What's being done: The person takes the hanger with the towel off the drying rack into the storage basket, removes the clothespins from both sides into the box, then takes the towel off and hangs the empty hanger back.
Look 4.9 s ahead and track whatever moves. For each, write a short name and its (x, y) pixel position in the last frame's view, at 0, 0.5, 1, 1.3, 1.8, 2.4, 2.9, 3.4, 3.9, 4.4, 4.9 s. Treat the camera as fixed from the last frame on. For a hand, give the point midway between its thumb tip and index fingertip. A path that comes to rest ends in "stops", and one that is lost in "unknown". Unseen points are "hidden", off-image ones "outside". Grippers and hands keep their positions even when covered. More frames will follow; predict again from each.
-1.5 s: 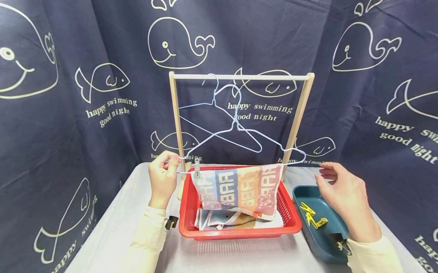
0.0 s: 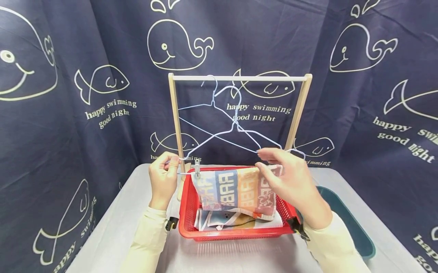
colorful striped towel with lettering: (237, 190) (235, 192) (232, 195) (230, 196) (230, 197) (229, 198) (228, 198) stops
right hand: (263, 160) (231, 157) (213, 157) (205, 161) (200, 165) (200, 166) (200, 166) (200, 166) (201, 167) (201, 167) (202, 162)

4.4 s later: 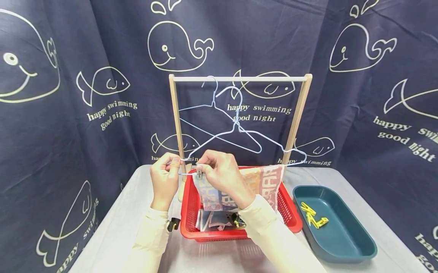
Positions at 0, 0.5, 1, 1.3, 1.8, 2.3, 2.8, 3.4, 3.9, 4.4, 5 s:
colorful striped towel with lettering: (226, 199) (227, 199) (230, 197) (231, 196) (232, 195) (232, 195) (234, 192) (237, 190) stops
grey clothespin: (199, 171) (200, 168) (205, 166) (207, 164) (211, 162) (216, 158) (227, 158) (245, 159) (261, 161) (276, 160) (305, 157)
right hand: (202, 167) (203, 163) (208, 159) (210, 159) (214, 159) (218, 159) (228, 159) (247, 162) (264, 163) (279, 161) (307, 158)

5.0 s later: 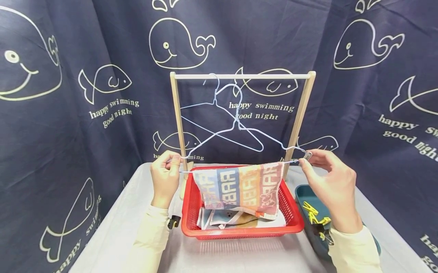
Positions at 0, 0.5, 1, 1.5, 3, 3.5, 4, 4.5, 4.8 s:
grey clothespin: (307, 156) (318, 158) (319, 165) (318, 177) (304, 202) stops
right hand: (309, 158) (320, 158) (323, 165) (320, 178) (321, 193) (319, 188) (309, 176) (299, 171) (292, 172)

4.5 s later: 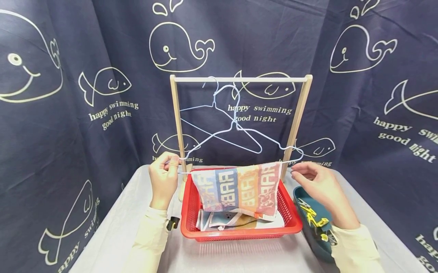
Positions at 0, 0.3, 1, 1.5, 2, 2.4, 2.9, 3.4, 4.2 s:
right hand: (297, 172) (289, 173) (276, 175) (270, 178) (266, 184) (264, 187) (264, 192) (269, 198) (268, 202)

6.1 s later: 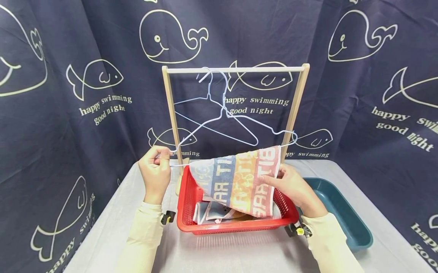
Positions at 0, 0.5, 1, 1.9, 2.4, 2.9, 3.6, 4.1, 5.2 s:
right hand: (266, 177) (267, 167) (266, 166) (262, 174) (258, 176) (256, 184) (256, 187) (257, 186) (267, 172)

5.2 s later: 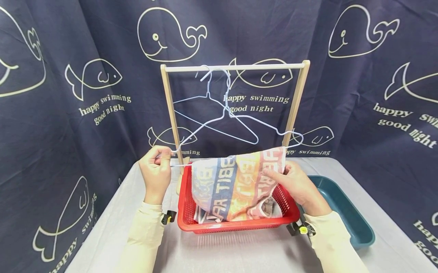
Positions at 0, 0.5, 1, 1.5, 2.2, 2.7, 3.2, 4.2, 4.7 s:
colorful striped towel with lettering: (237, 185) (239, 187) (238, 187) (238, 187) (236, 184) (236, 185) (235, 185) (234, 206) (234, 206)
right hand: (267, 171) (272, 164) (271, 166) (267, 169) (262, 174) (261, 173) (260, 176) (261, 192) (265, 191)

